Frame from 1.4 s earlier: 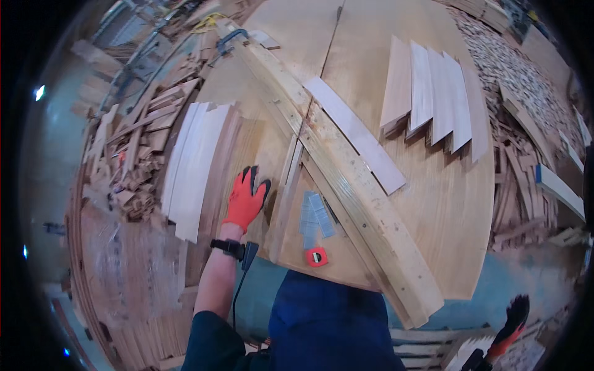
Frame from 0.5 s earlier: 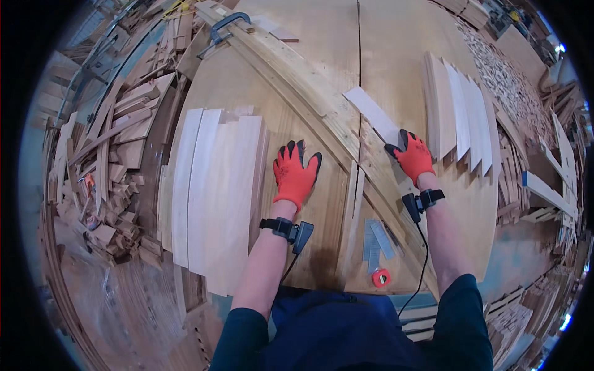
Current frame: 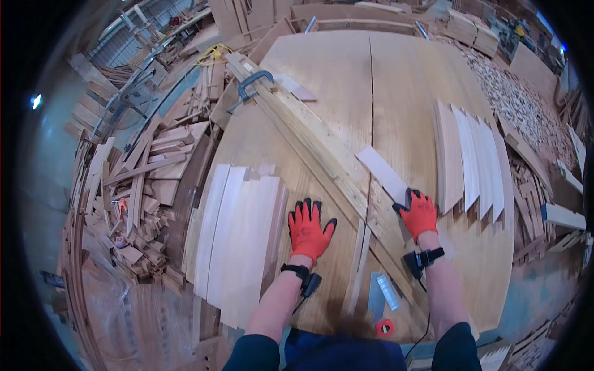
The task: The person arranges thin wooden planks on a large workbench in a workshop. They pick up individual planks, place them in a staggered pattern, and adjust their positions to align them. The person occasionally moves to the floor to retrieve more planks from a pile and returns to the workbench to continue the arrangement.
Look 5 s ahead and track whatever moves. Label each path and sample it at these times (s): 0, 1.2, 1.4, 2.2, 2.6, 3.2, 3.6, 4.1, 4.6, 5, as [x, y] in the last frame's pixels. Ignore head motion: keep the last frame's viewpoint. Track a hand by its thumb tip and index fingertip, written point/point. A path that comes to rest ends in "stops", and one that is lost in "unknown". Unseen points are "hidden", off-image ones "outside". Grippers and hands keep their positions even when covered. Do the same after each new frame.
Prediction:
pale whitish wooden plank: [398, 189] [406, 176] [405, 165] [409, 121] [407, 122] [401, 134] [408, 141] [408, 135] [405, 143] [423, 157]
small pale triangular offcut: hidden [368, 61] [368, 61] [368, 61] [368, 61] [368, 61] [368, 61] [368, 61] [371, 82] [377, 84]
left hand: [332, 223]/[314, 202] [336, 193]/[319, 173] [336, 182]/[321, 162] [346, 127]/[331, 113] [344, 127]/[328, 115] [336, 141]/[322, 126] [336, 152]/[320, 131] [337, 151]/[323, 134] [366, 103]/[356, 98] [377, 107]/[361, 101]
right hand: [398, 210]/[412, 192] [405, 186]/[412, 172] [404, 173]/[410, 160] [404, 120]/[409, 113] [401, 120]/[406, 113] [399, 133]/[405, 127] [405, 141]/[418, 131] [407, 130]/[419, 129] [422, 163]/[426, 150] [443, 196]/[450, 176]

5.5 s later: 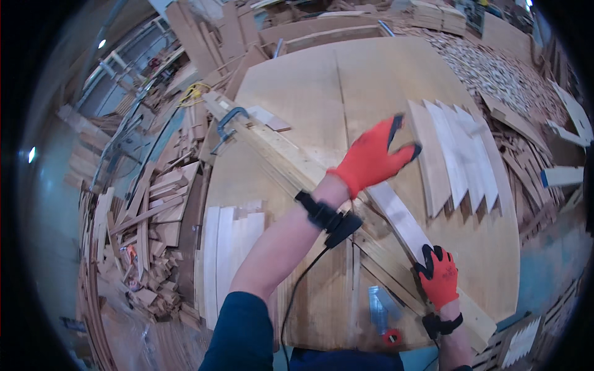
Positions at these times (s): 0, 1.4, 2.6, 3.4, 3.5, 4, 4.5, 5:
pale whitish wooden plank: [398, 219] [319, 155] [324, 93] [322, 70] [322, 70] [323, 74] [320, 110] [314, 147]
left hand: [414, 147]/[402, 124] [328, 178]/[323, 163] [326, 109]/[323, 102] [324, 83]/[321, 79] [325, 82]/[322, 78] [324, 90]/[321, 85] [316, 128]/[313, 118] [320, 168]/[315, 153]
right hand: [418, 270]/[428, 248] [380, 195]/[374, 179] [393, 160]/[399, 146] [387, 119]/[389, 107] [388, 119]/[390, 108] [391, 130]/[393, 117] [378, 174]/[389, 163] [356, 183]/[368, 171]

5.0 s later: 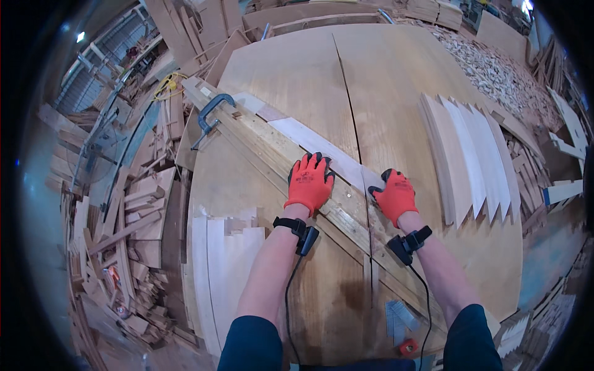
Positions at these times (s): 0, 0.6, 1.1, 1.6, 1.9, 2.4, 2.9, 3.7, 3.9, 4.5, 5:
pale whitish wooden plank: [330, 154] [319, 170] [335, 177] [330, 174] [408, 170] [491, 180] [493, 168] stops
pinkish-brown wooden plank: hidden hidden hidden hidden [257, 312] [257, 312] [252, 320] [290, 288] [394, 203] [406, 225] [405, 229]
left hand: [330, 177]/[322, 158] [332, 198]/[317, 178] [330, 199]/[315, 180] [326, 197]/[313, 179] [298, 215]/[286, 198] [256, 319]/[224, 297] [268, 333]/[230, 315] [312, 345]/[287, 324] [325, 308]/[300, 284] [276, 248]/[284, 235] [316, 257]/[297, 240]
right hand: [373, 194]/[386, 180] [357, 191]/[368, 168] [359, 202]/[367, 180] [349, 206]/[360, 179] [418, 214]/[434, 187] [476, 215]/[485, 200] [277, 311]/[292, 273] [290, 277]/[302, 268] [396, 195]/[399, 193] [402, 233]/[406, 210] [405, 246]/[407, 223]

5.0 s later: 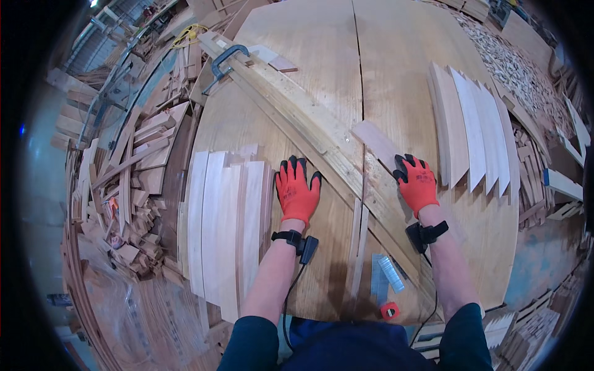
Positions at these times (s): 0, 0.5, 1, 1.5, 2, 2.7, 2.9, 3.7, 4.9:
pinkish-brown wooden plank: [400, 166] [399, 161] [394, 155] [394, 149] [386, 137] [386, 137] [386, 140] [399, 159] [417, 205]
small brown triangular offcut: hidden hidden hidden hidden hidden hidden hidden [358, 123] [376, 210]
left hand: [316, 177]/[300, 159] [316, 175]/[299, 156] [314, 162]/[299, 145] [310, 151]/[297, 134] [301, 139]/[292, 125] [303, 138]/[294, 124] unknown
right hand: [399, 180]/[403, 159] [394, 176]/[399, 155] [390, 166]/[395, 147] [388, 160]/[394, 141] [380, 145]/[387, 130] [378, 142]/[386, 126] [379, 147]/[387, 132] [394, 165]/[408, 151] [426, 259]/[445, 237]

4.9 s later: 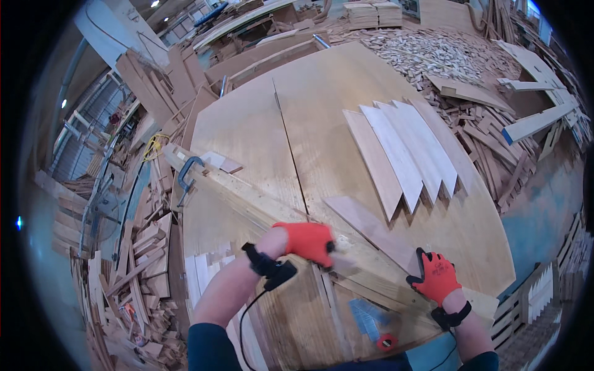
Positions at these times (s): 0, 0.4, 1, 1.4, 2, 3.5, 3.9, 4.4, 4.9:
pinkish-brown wooden plank: [381, 236] [334, 209] [275, 189] [283, 185] [288, 187] [273, 142] [273, 121] [274, 127] [276, 128]
small brown triangular offcut: [340, 257] [444, 141] [444, 141] [444, 141] [444, 141] hidden hidden hidden hidden
left hand: [334, 250]/[331, 239] [323, 231]/[316, 210] [288, 218]/[281, 203] [289, 209]/[283, 195] unknown
right hand: [412, 281]/[424, 251] [365, 254]/[371, 229] [311, 213]/[308, 193] [320, 211]/[315, 194] [345, 214]/[336, 200] [323, 183]/[329, 168] [323, 156]/[327, 143] [319, 162]/[328, 151] [323, 165]/[331, 153]

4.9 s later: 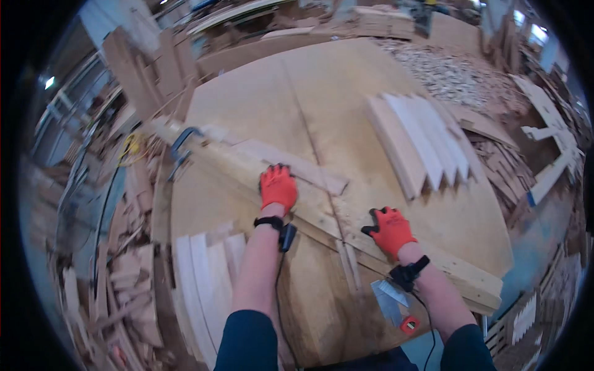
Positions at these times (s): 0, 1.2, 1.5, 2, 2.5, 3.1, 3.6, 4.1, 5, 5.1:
pinkish-brown wooden plank: [292, 165] [276, 162] [274, 159] [296, 157] [449, 117] [448, 129] stops
light wooden plank: hidden hidden hidden hidden hidden [229, 290] [229, 290] [260, 348] [357, 249] [361, 240]
left hand: [289, 179]/[282, 168] [291, 184]/[280, 172] [291, 184]/[280, 173] [290, 184]/[278, 173] [288, 186]/[274, 174] [286, 188]/[273, 175] [290, 190]/[275, 179] [266, 308]/[221, 300] [309, 216]/[290, 210] [313, 211]/[294, 204]
right hand: [365, 231]/[373, 214] [349, 133]/[353, 113] [309, 189]/[312, 167] [320, 189]/[324, 167] [453, 152]/[458, 140] [454, 137]/[456, 123] [454, 134]/[453, 120] [471, 125]/[465, 104] [359, 270]/[337, 245] [362, 263]/[343, 235]

